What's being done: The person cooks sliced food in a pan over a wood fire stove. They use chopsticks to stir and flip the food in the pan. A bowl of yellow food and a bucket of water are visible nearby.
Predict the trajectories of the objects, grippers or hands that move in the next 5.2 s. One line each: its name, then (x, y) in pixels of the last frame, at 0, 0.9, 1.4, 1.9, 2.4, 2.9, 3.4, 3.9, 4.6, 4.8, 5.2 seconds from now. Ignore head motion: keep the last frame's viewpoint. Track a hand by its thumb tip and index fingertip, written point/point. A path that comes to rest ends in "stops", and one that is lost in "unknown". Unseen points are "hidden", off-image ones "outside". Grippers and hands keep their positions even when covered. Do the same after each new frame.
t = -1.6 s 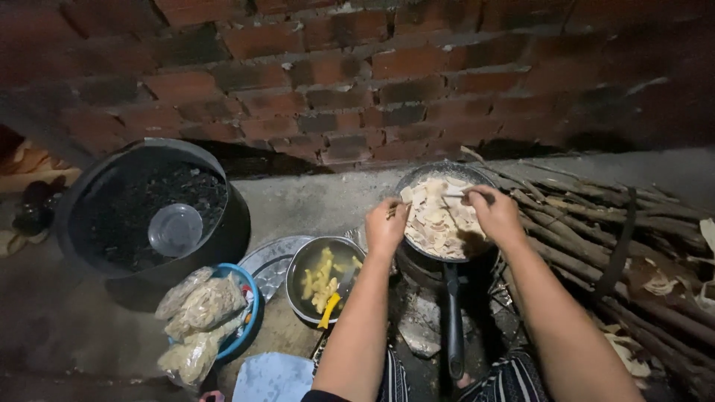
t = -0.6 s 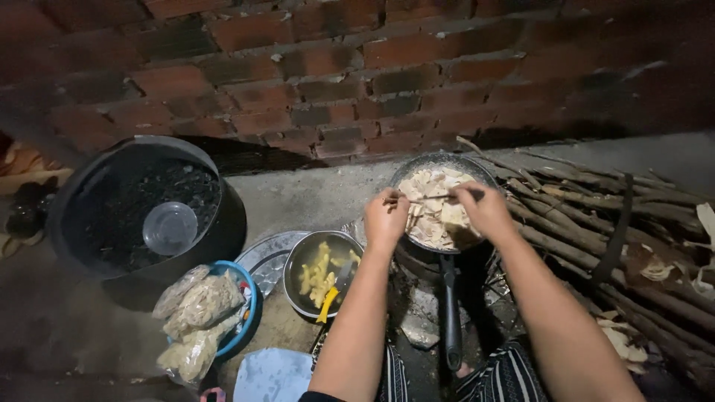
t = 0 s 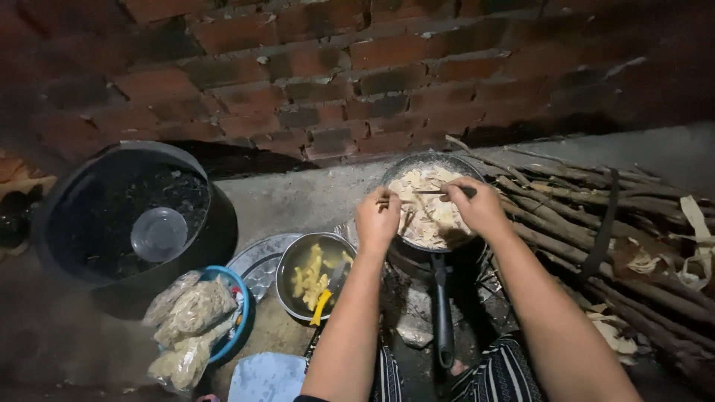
dark chopsticks: (440, 192) (468, 199) (449, 202) (462, 189) (446, 200) (460, 190) (443, 201) (444, 197) (471, 191) (486, 189) (491, 189)
brown wooden chopsticks: (391, 202) (407, 217) (402, 212) (396, 209) (387, 203) (393, 203) (387, 204) (397, 208) (397, 209) (389, 205) (388, 207)
left hand: (396, 199)/(400, 201) (410, 211)/(409, 214) (406, 213)/(406, 216) (404, 207)/(403, 211) (397, 209)/(395, 212) (401, 200)/(402, 200) (393, 203)/(394, 207) (399, 206)/(401, 210) (402, 209)/(403, 211) (393, 204)/(395, 206) (393, 210)/(393, 211)
right hand: (450, 187)/(446, 186) (474, 188)/(468, 191) (456, 188)/(450, 194) (466, 183)/(465, 184) (451, 189)/(444, 196) (455, 188)/(454, 185) (448, 193)/(442, 197) (448, 186)/(446, 194) (473, 181)/(472, 185) (483, 179)/(486, 178) (490, 180)/(499, 200)

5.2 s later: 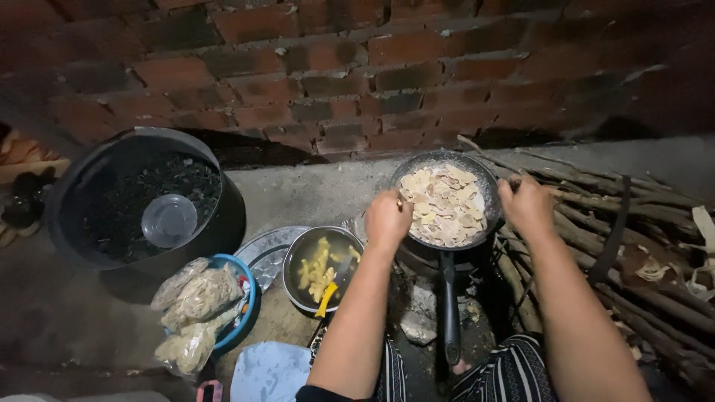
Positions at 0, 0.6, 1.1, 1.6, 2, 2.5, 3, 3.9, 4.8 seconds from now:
dark chopsticks: (505, 190) (460, 199) (480, 193) (461, 203) (471, 202) (465, 201) (467, 199) (496, 183) (473, 186)
brown wooden chopsticks: (401, 203) (396, 202) (411, 208) (406, 205) (414, 213) (391, 196) (395, 196) (398, 198) (391, 198)
left hand: (405, 206)/(405, 207) (404, 203)/(403, 206) (417, 205)/(417, 208) (412, 208)/(412, 211) (413, 202)/(414, 207) (404, 192)/(400, 198) (404, 196)/(402, 197) (404, 196)/(406, 196) (394, 196)/(397, 196)
right hand: (505, 180)/(513, 200) (466, 184)/(459, 194) (487, 180)/(487, 185) (459, 191)/(458, 193) (475, 191)/(474, 192) (468, 191)/(466, 195) (468, 191)/(466, 196) (502, 172)/(498, 173) (491, 178)/(474, 183)

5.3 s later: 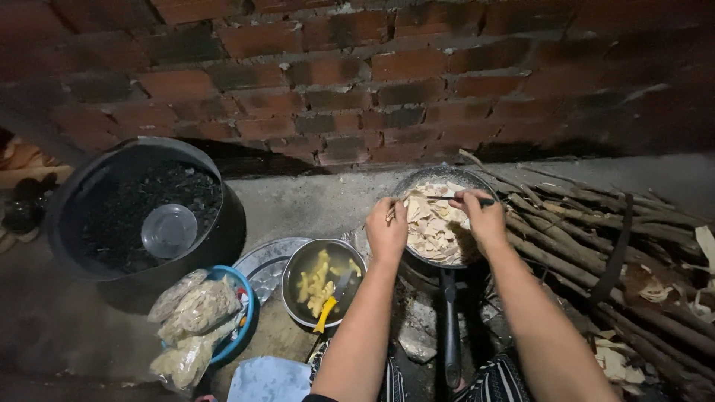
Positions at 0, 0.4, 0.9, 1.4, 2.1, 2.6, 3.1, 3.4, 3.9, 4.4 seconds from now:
dark chopsticks: (456, 199) (478, 204) (486, 200) (465, 209) (463, 200) (460, 206) (456, 203) (465, 203) (466, 202) (487, 200)
right hand: (469, 196)/(458, 195) (485, 195)/(483, 198) (490, 194)/(486, 197) (473, 197)/(464, 208) (470, 198)/(465, 198) (464, 194)/(458, 202) (462, 194)/(452, 200) (472, 199)/(465, 203) (473, 197)/(466, 200) (503, 192)/(494, 197)

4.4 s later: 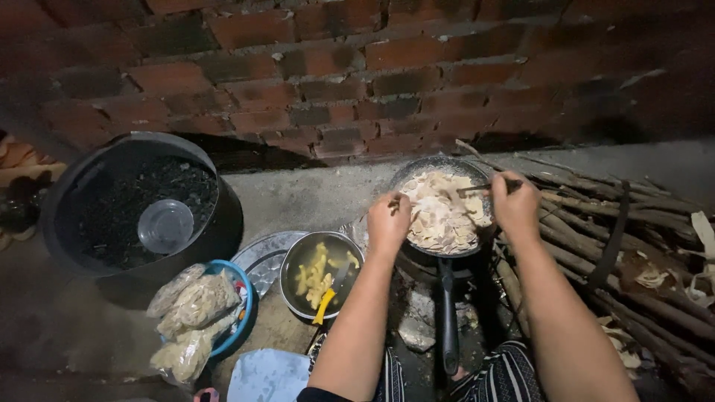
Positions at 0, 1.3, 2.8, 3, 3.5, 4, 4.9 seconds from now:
dark chopsticks: (483, 188) (463, 201) (461, 198) (472, 197) (439, 200) (516, 184) (485, 190)
right hand: (498, 180)/(490, 185) (467, 192)/(463, 195) (464, 192)/(462, 193) (465, 194)/(466, 193) (449, 201)/(445, 198) (525, 178)/(518, 181) (508, 172)/(498, 182)

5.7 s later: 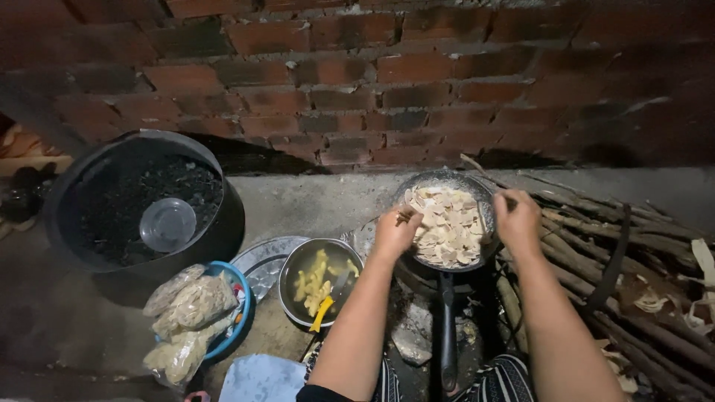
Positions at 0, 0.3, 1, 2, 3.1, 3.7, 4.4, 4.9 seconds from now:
dark chopsticks: (497, 198) (465, 207) (464, 208) (478, 210) (465, 224) (475, 214) (467, 225) (476, 212)
brown wooden chopsticks: (407, 217) (402, 212) (393, 208) (394, 212) (414, 216) (413, 218) (394, 212) (409, 220)
left hand: (421, 218)/(421, 221) (413, 210)/(412, 213) (404, 203)/(407, 208) (402, 208)/(402, 214) (425, 231)/(422, 234) (427, 232)/(423, 234) (404, 209)/(403, 217) (417, 216)/(415, 223)
right hand: (500, 194)/(499, 196) (473, 196)/(471, 203) (471, 201)/(465, 206) (488, 199)/(485, 203) (463, 211)/(464, 217) (467, 212)/(471, 221) (468, 212)/(467, 216) (472, 204)/(471, 205)

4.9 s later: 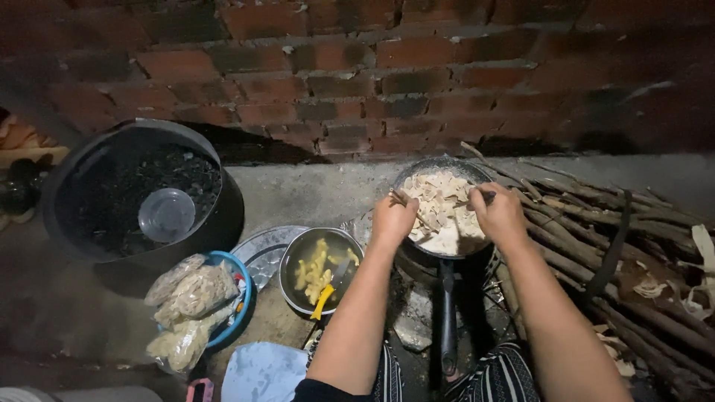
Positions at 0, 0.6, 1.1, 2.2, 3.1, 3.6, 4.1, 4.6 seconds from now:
dark chopsticks: (477, 200) (488, 193) (455, 207) (493, 196) (475, 194) (455, 203) (480, 206) (469, 213)
right hand: (473, 192)/(472, 194) (486, 189)/(486, 188) (455, 201)/(457, 203) (486, 189)/(486, 190) (472, 193)/(467, 191) (455, 200)/(453, 202) (480, 194)/(482, 199) (476, 198)/(471, 207)

